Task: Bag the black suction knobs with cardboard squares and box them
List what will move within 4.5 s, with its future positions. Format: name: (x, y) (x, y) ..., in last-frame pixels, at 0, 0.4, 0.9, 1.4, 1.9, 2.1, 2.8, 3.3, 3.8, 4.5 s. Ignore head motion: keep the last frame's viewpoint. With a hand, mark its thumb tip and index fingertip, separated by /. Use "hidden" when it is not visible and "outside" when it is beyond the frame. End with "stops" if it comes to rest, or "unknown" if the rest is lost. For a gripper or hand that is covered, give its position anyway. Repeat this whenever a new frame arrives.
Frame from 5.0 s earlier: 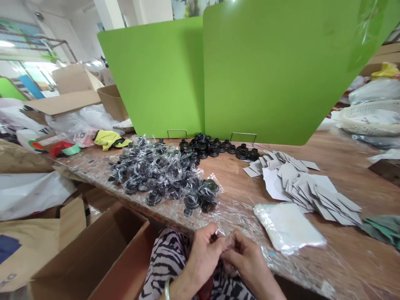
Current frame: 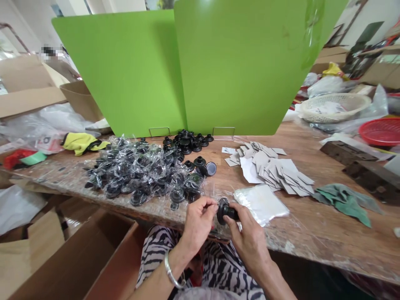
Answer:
clear plastic bag: (218, 213) (222, 214) (214, 198) (194, 187) stops
clear plastic bag: hidden hidden hidden (252, 205) (254, 212) (254, 211) (207, 219) (199, 223) (204, 228) (204, 230)
black suction knob: (225, 212) (225, 217) (216, 200) (196, 190) (193, 187) stops
left hand: (217, 206)/(219, 208) (219, 221)/(222, 229) (203, 182)/(206, 187) (196, 192)/(198, 196) (246, 224)/(249, 208) (246, 223)/(251, 209) (198, 215)/(194, 215) (186, 213)/(182, 210) (198, 220)/(195, 225) (194, 224)/(199, 219)
right hand: (230, 216)/(228, 207) (222, 219)/(226, 218) (236, 208)/(233, 211) (252, 194)/(253, 195) (265, 208)/(264, 214) (252, 209)/(255, 221) (200, 238)/(197, 240) (212, 217)/(218, 227) (208, 220)/(216, 228) (210, 218)/(213, 224)

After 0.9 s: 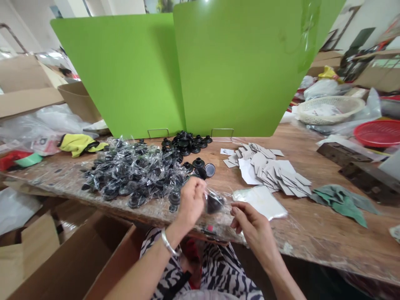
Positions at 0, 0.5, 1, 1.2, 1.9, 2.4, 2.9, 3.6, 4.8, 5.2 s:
clear plastic bag: (212, 201) (192, 190) stops
clear plastic bag: hidden (250, 207) (252, 214) (252, 213) (205, 222) (197, 226) (202, 230) (202, 233) (197, 215) (202, 218)
black suction knob: (214, 203) (194, 192) (191, 189) stops
black suction knob: (209, 170) (209, 170) (209, 170) (209, 170) (209, 170) (209, 170) (209, 170) (209, 170) (219, 181) (217, 198)
left hand: (201, 185)/(204, 189) (194, 194)/(196, 199) (244, 226)/(247, 210) (244, 226)/(249, 211) (196, 218)/(192, 217) (184, 216)/(180, 212) (196, 223)/(193, 228) (192, 227)/(197, 222) (190, 211)/(190, 214) (193, 211)/(195, 212)
right hand: (234, 210)/(231, 214) (250, 196)/(251, 197) (262, 210)/(262, 216) (250, 212)/(253, 224) (198, 241)/(195, 243) (210, 220)/(216, 230) (206, 223)/(214, 231) (208, 221)/(211, 226) (221, 184)/(216, 184) (220, 199)/(220, 196)

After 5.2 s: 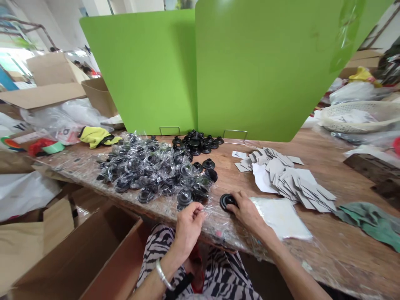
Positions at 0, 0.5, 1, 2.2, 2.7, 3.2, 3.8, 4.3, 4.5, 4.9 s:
clear plastic bag: (212, 222) (216, 230) (224, 224) (227, 226) (231, 220) (211, 184) (209, 187) stops
clear plastic bag: hidden hidden hidden hidden hidden (264, 213) (255, 195) (210, 231) (215, 238) (214, 230)
black suction knob: (227, 202) (224, 230) (227, 225) (228, 224) (229, 213) (212, 184) (209, 187) stops
left hand: (203, 213)/(204, 214) (212, 215)/(216, 220) (221, 222)/(221, 229) (227, 218)/(227, 218) (231, 209)/(235, 202) (216, 193)/(221, 182) (265, 237)/(268, 219) (212, 223)/(213, 215) (213, 227)/(215, 222) (202, 218)/(200, 213)
right hand: (232, 203)/(232, 200) (226, 228)/(224, 226) (226, 228)/(227, 222) (239, 241)/(234, 233) (245, 257)/(229, 247) (270, 205)/(268, 208) (266, 199)/(262, 206) (210, 247)/(202, 247) (231, 227)/(226, 228) (228, 224)/(232, 238)

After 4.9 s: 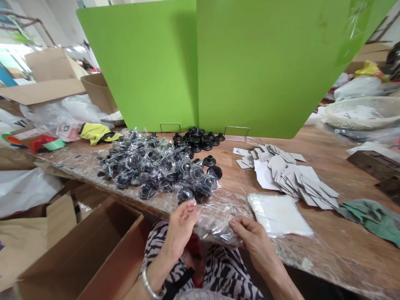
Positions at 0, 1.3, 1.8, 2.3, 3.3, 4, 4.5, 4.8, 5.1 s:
clear plastic bag: (214, 225) (201, 242) (200, 212) (199, 230) (231, 234) (178, 161) (183, 162) (183, 162) hidden
clear plastic bag: hidden hidden hidden hidden hidden (267, 210) (265, 206) (263, 202) (224, 224)
black suction knob: (209, 161) (209, 161) (206, 159) (206, 231) (231, 235) (178, 161) (183, 161) (183, 161) hidden
left hand: (202, 213)/(201, 208) (198, 217)/(203, 221) (191, 209)/(191, 211) (202, 211)/(202, 215) (222, 222)/(225, 228) (181, 171)/(181, 174) (266, 236)/(269, 216) (259, 226)/(266, 222) (213, 213)/(217, 217)
right hand: (229, 220)/(232, 232) (209, 255)/(201, 244) (206, 155)/(208, 155) (213, 222)/(208, 219) (236, 222)/(237, 228) (266, 202)/(267, 201) (276, 199)/(273, 204) (269, 192)/(268, 202) (234, 214)/(231, 220)

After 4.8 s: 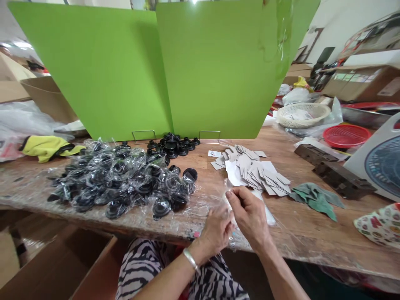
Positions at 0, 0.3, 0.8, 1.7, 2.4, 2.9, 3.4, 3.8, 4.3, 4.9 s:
clear plastic bag: (229, 203) (197, 231) (191, 246) (194, 247) (190, 241) (179, 225) (179, 222) (185, 234) (200, 235) (203, 230)
black suction knob: hidden hidden hidden hidden hidden (179, 151) (188, 158) (187, 227) (202, 237) (202, 229)
left hand: (231, 226)/(237, 220) (186, 222)/(191, 225) (191, 233)/(195, 230) (180, 238)/(186, 233) (180, 235)/(183, 236) (166, 222)/(167, 229) (172, 218)/(172, 222) (178, 213)/(182, 217) (193, 228)/(199, 232) (190, 221)/(196, 227)
right hand: (233, 192)/(234, 202) (205, 219)/(204, 226) (200, 226)/(201, 232) (195, 231)/(204, 238) (193, 250)/(193, 249) (183, 157)/(182, 156) (186, 155)/(187, 154) (191, 224)/(186, 218) (205, 234)/(203, 229) (210, 221)/(214, 231)

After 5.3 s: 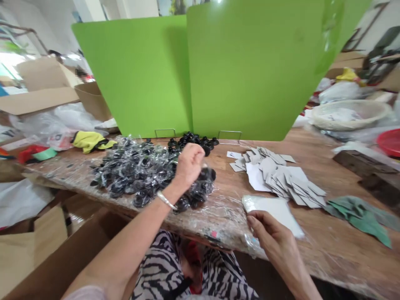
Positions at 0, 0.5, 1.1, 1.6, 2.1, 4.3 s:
clear plastic bag: hidden (259, 212) (270, 207) (197, 238) (201, 238) hidden
black suction knob: (206, 151) (206, 151) (206, 151) (206, 151) (206, 151) (212, 156)
left hand: (200, 156)/(204, 159) (201, 173)/(200, 177) (255, 230)/(260, 219) (201, 217)/(203, 214) (196, 217)/(194, 212) unknown
right hand: (253, 214)/(251, 217) (262, 203)/(261, 206) (280, 192)/(277, 199) (214, 230)/(209, 233) (220, 223)/(226, 236) (213, 156)/(213, 155)

